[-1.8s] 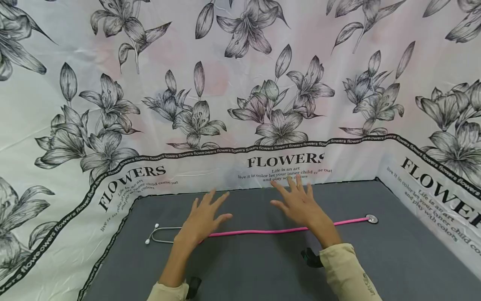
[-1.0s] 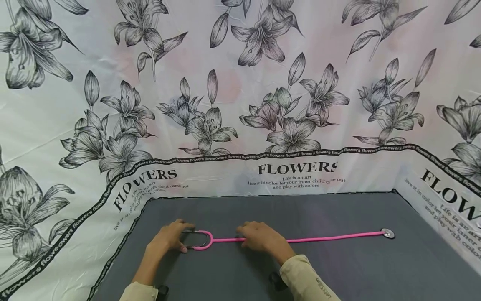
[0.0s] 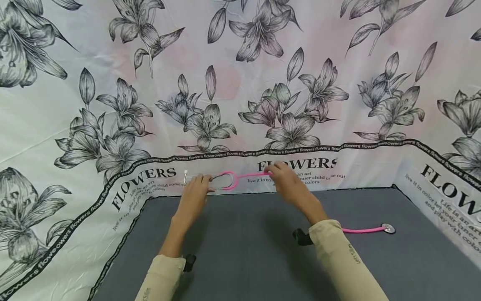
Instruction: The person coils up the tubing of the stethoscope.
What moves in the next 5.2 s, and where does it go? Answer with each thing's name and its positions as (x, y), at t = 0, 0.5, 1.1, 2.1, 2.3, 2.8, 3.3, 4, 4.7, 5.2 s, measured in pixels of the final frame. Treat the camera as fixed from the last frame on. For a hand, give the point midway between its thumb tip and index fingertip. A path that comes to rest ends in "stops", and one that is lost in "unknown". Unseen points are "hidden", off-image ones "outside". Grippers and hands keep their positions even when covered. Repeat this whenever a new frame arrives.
pink stethoscope: (262, 174) (277, 151) (281, 154) (277, 154) (273, 159) (271, 172) (271, 187) (271, 186) (277, 192) (278, 191)
left hand: (216, 183) (240, 163) (241, 166) (234, 166) (237, 169) (254, 176) (273, 185) (272, 184) (273, 199) (275, 195)
right hand: (269, 174) (293, 151) (300, 156) (304, 163) (302, 166) (279, 180) (272, 182) (272, 176) (283, 175) (285, 176)

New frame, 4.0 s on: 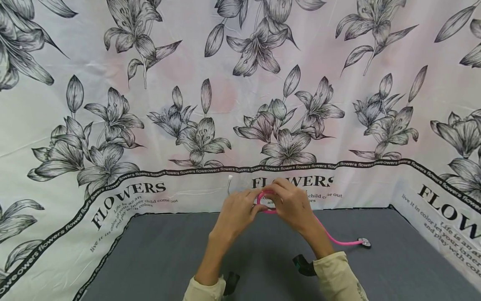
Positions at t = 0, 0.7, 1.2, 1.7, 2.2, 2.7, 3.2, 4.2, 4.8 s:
pink stethoscope: (267, 201) (274, 208) (275, 207) (269, 195) (251, 183) (248, 183) (253, 189) (263, 200) (272, 202)
left hand: (268, 199) (269, 216) (271, 211) (266, 197) (248, 184) (246, 185) (251, 192) (260, 199) (270, 205)
right hand: (267, 191) (279, 189) (282, 190) (273, 194) (257, 209) (256, 215) (262, 211) (269, 194) (275, 193)

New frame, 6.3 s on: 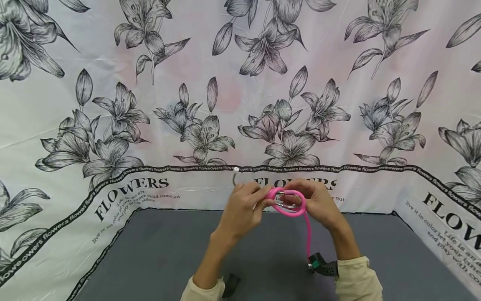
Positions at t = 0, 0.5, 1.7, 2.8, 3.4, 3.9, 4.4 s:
pink stethoscope: (283, 201) (282, 198) (261, 186) (250, 182) (252, 184) (267, 193) (273, 198)
left hand: (276, 194) (276, 192) (258, 178) (249, 174) (252, 178) (267, 188) (276, 195)
right hand: (287, 194) (283, 194) (264, 197) (252, 209) (258, 216) (279, 195) (280, 190)

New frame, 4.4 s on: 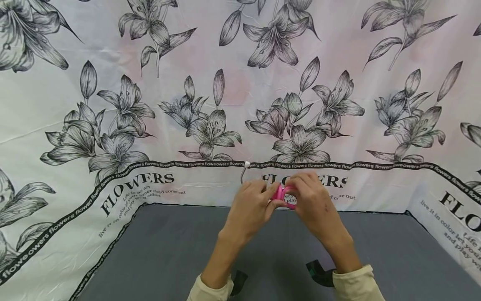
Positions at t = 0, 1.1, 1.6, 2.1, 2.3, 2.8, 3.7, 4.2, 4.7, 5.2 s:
pink stethoscope: (282, 196) (290, 210) (291, 206) (283, 193) (280, 191) (278, 187) (267, 181) (282, 196) (283, 199) (282, 208)
left hand: (285, 193) (291, 210) (292, 207) (285, 192) (283, 191) (279, 186) (271, 182) (284, 194) (285, 199) (283, 212)
right hand: (290, 188) (299, 196) (296, 195) unknown

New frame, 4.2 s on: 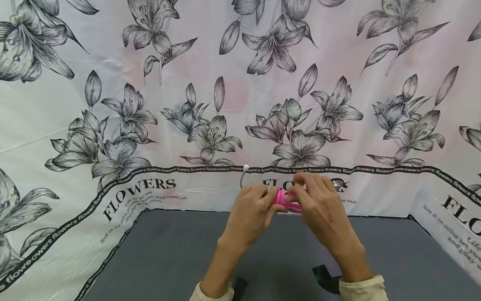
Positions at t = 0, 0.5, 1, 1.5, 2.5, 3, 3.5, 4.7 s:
pink stethoscope: (282, 199) (283, 202) (282, 212) (282, 217) (267, 186) (261, 180) (263, 179) (274, 187)
left hand: (284, 198) (285, 203) (283, 215) (282, 218) (267, 190) (261, 187) (265, 186) (277, 189)
right hand: (292, 194) (291, 196) (290, 204) (291, 202) (277, 195) (280, 191) (284, 187) (296, 183)

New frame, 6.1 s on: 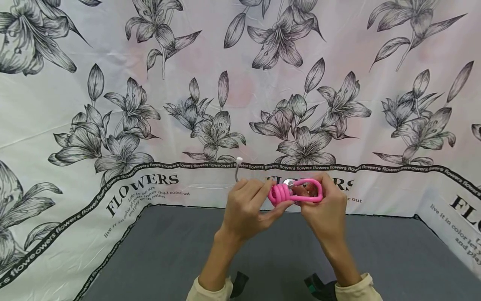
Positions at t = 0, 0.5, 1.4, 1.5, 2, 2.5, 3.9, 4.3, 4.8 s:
pink stethoscope: (283, 192) (277, 189) (273, 186) (273, 186) (270, 188) (269, 188) (263, 188) (262, 187) (267, 190)
left hand: (286, 193) (280, 189) (278, 185) (279, 185) (279, 185) (277, 186) (272, 189) (271, 188) (275, 191)
right hand: (303, 185) (298, 182) (298, 187) (299, 188) (296, 191) (293, 194) (290, 191) (293, 191) (294, 184)

